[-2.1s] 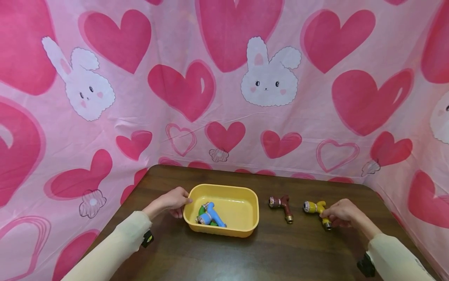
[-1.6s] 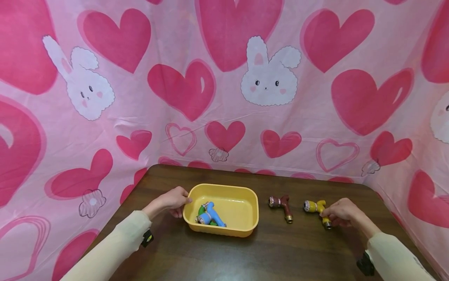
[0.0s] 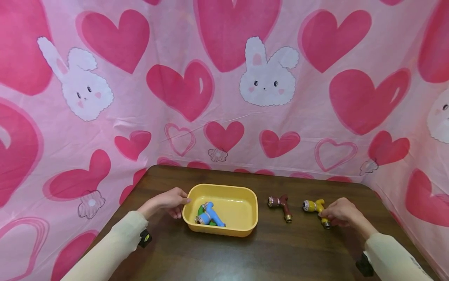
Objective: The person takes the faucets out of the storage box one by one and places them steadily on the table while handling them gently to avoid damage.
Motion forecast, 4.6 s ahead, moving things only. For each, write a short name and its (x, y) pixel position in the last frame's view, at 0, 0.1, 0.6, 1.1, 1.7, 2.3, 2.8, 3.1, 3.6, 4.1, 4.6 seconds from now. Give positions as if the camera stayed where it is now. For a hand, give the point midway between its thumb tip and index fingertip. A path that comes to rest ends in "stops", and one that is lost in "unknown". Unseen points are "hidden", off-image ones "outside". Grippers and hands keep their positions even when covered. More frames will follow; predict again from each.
right hand: (325, 218) (325, 218) (325, 218) (326, 215) (318, 209) (304, 204) (293, 201) (290, 200) (284, 200) (279, 199) (273, 198)

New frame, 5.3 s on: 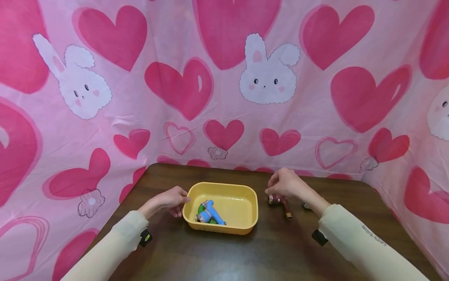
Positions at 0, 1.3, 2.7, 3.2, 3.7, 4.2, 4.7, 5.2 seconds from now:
right hand: (268, 193) (252, 192) (236, 200) (231, 203) (228, 206) (224, 207) (221, 209) (217, 215)

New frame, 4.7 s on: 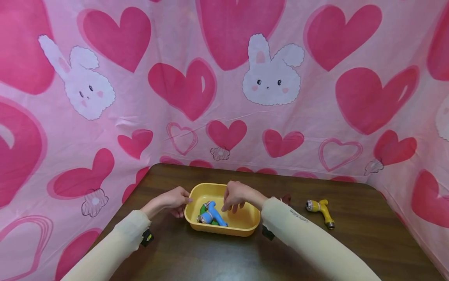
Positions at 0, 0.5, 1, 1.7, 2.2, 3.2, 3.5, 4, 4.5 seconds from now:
right hand: (223, 211) (219, 217) (217, 220) (217, 223) (218, 223) (220, 222) (221, 221) (222, 219) (224, 220)

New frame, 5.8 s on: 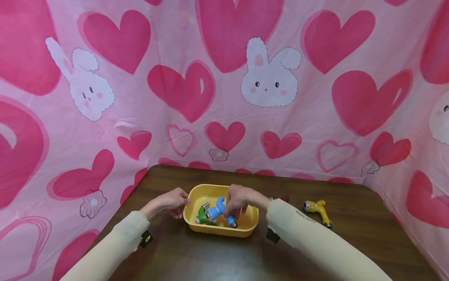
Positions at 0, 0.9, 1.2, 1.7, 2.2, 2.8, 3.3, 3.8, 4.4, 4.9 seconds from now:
blue faucet: (222, 210) (228, 209) (230, 209) (233, 209) (236, 209) (245, 208) (251, 208) (255, 208) (259, 209) (264, 209)
right hand: (226, 218) (232, 216) (233, 217) (235, 217) (239, 218) (249, 217) (255, 216) (259, 217) (262, 218) (268, 219)

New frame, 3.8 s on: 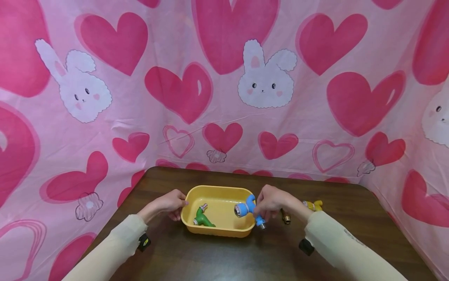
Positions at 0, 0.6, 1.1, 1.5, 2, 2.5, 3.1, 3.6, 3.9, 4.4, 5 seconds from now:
blue faucet: (253, 208) (256, 209) (262, 209) (265, 211) (269, 214) (271, 219) (276, 222) (280, 225) (282, 227) (284, 231) (285, 235)
right hand: (257, 217) (260, 218) (265, 219) (269, 222) (272, 225) (274, 231) (281, 234) (284, 236) (286, 239) (287, 243) (290, 247)

